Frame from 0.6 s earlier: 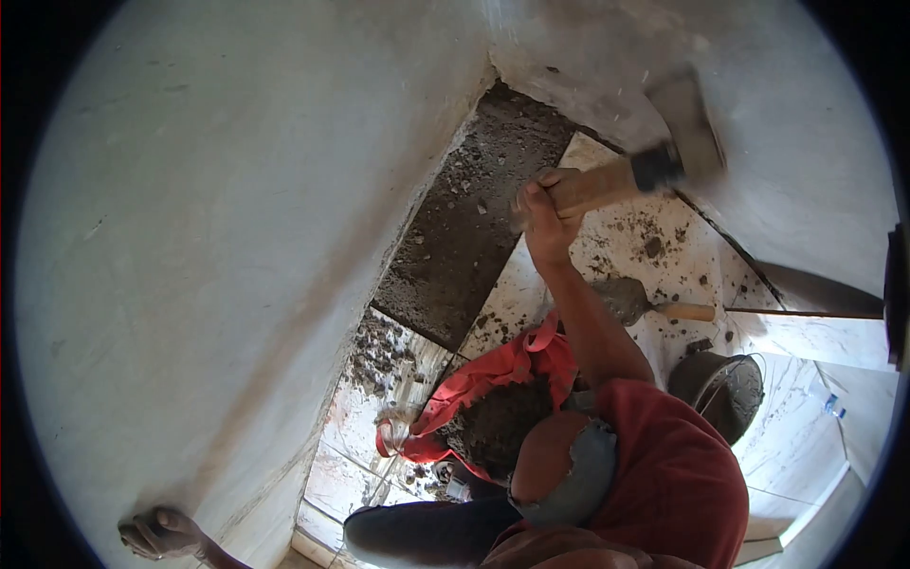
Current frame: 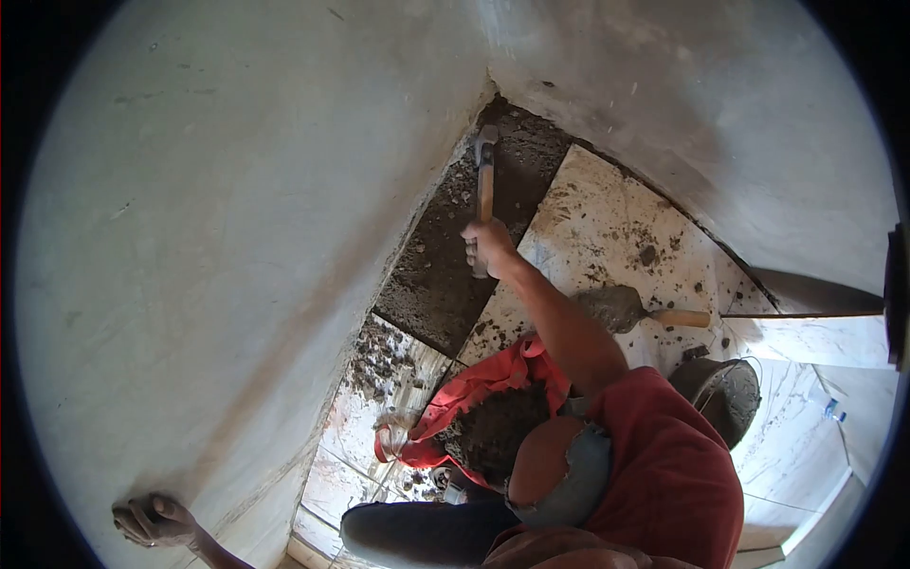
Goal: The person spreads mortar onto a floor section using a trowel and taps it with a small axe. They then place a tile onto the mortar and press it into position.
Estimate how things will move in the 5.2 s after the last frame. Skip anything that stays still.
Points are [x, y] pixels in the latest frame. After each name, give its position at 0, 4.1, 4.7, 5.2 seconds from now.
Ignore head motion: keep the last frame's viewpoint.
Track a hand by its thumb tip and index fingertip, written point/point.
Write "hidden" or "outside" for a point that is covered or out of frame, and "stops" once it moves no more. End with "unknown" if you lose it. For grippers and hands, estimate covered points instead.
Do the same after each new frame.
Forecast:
small axe with wooden handle: [486, 188] [601, 263] stops
right hand: [473, 225]/[480, 219] [533, 203]/[527, 195] [428, 265]/[414, 259] [589, 265]/[592, 258]

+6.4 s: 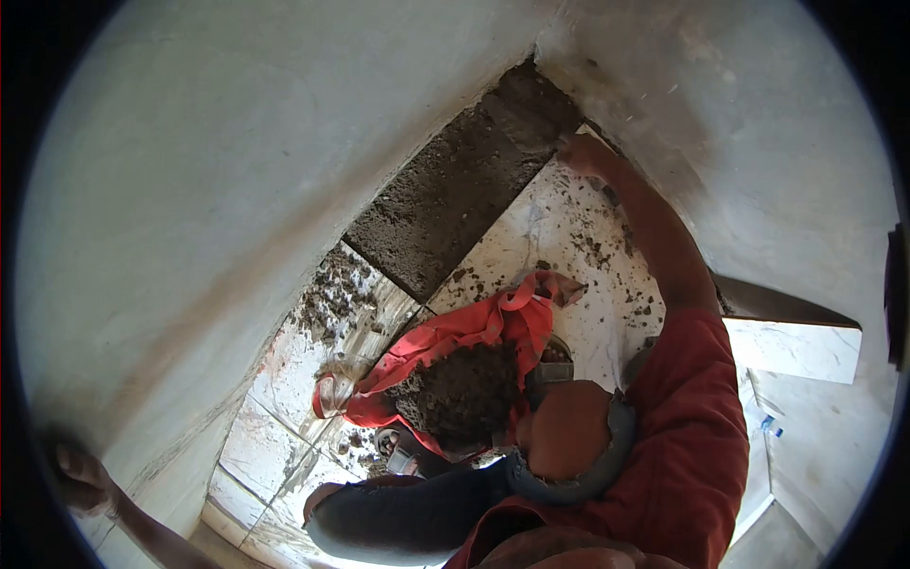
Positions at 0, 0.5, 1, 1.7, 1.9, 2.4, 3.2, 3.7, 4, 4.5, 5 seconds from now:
pointed trowel with wooden handle: [533, 131] [553, 109] [525, 166] [437, 345] [543, 167] [551, 118] [550, 106] [579, 125] [572, 143] [546, 150] [541, 131]

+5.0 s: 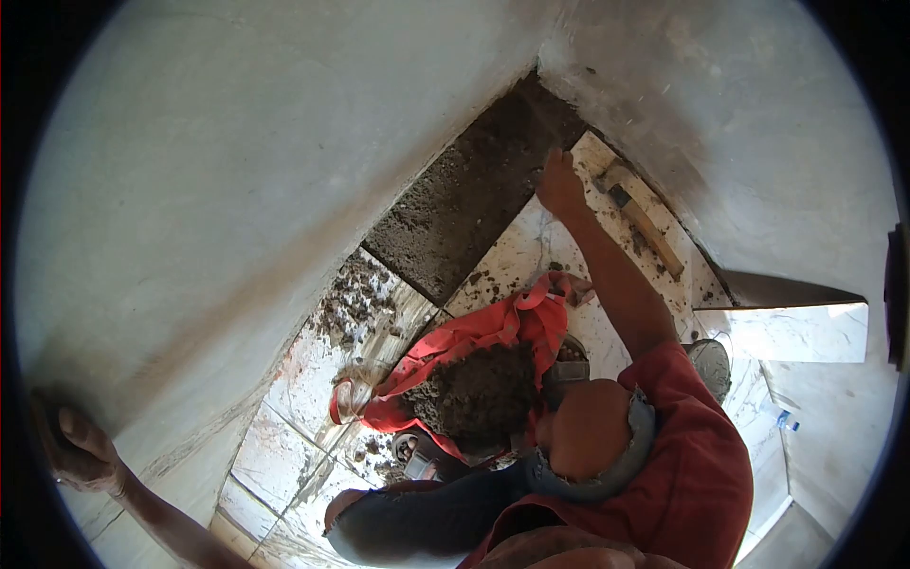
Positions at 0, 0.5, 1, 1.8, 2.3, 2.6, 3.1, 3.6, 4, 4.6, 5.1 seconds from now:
pointed trowel with wooden handle: [547, 125] [518, 164] [506, 154] [481, 215] [521, 345] [527, 256] [529, 134] [453, 195] [427, 222] [472, 258] [463, 182]
right hand: [539, 178]/[549, 157] [540, 191]/[540, 190] [493, 179]/[499, 179] [491, 236]/[489, 235] [567, 355]/[556, 340] unknown

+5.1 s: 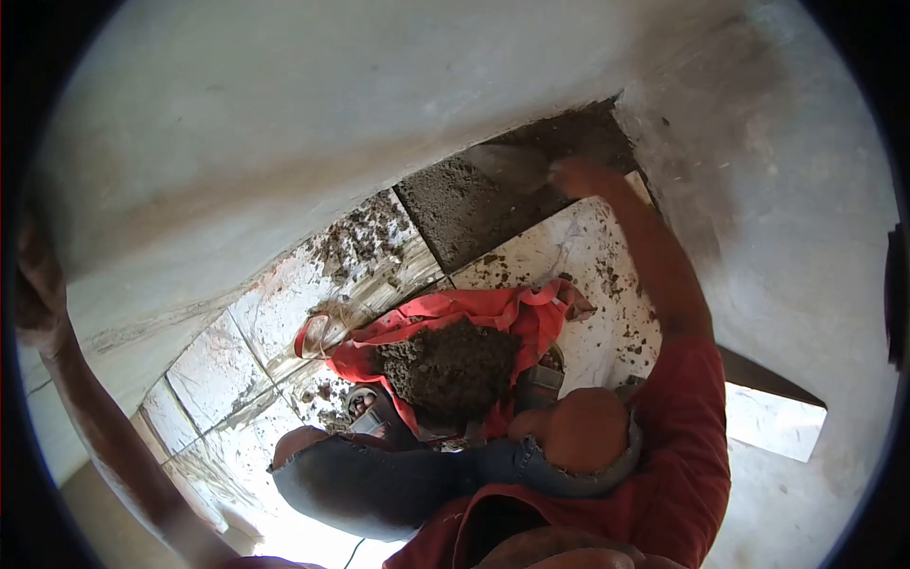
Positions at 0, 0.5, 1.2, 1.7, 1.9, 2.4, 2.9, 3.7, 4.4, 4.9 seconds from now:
pointed trowel with wooden handle: [518, 168] [616, 145] [453, 215] [470, 191] [492, 180] [478, 206] [494, 192] [497, 174] [473, 198] [505, 186]
right hand: [553, 175]/[556, 174] [624, 173]/[626, 174] [479, 236]/[492, 234] [514, 208]/[521, 211] [531, 199]/[538, 199] [505, 238]/[512, 232] [526, 227]/[529, 222] [523, 193]/[529, 189] [493, 233]/[503, 231] [518, 220]/[528, 217]

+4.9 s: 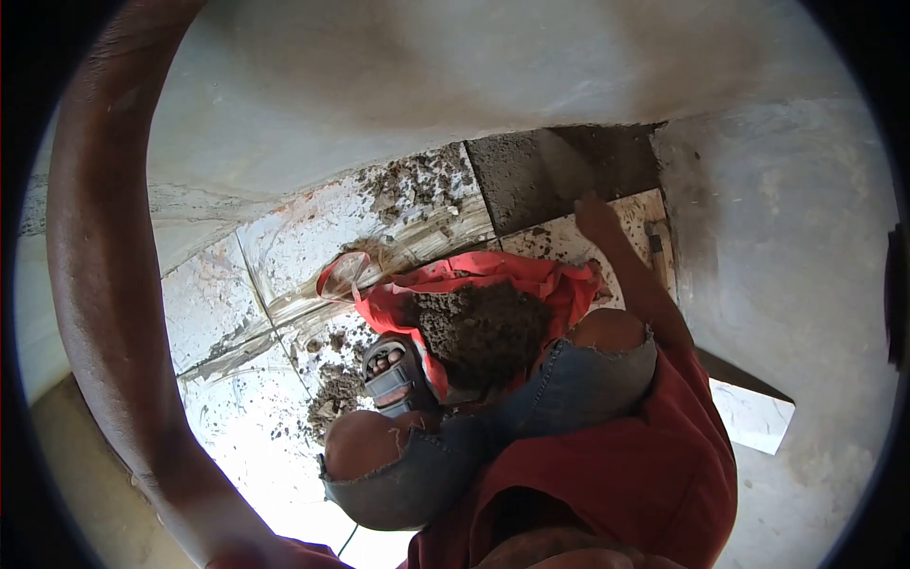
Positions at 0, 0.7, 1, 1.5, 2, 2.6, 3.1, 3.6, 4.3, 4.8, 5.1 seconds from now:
pointed trowel with wooden handle: [569, 171] [525, 193] [516, 200] [530, 181] [572, 165] [620, 159] [634, 165] [638, 171] [635, 167] [648, 168] [663, 167]
right hand: [575, 202]/[581, 202] [542, 233]/[551, 230] [543, 234]/[552, 230] [560, 214]/[566, 210] [591, 200]/[597, 196] [625, 184]/[627, 187] [636, 194]/[640, 193] [646, 196]/[643, 201] [644, 196]/[643, 197] [645, 184]/[640, 195] [663, 196]/[666, 198]

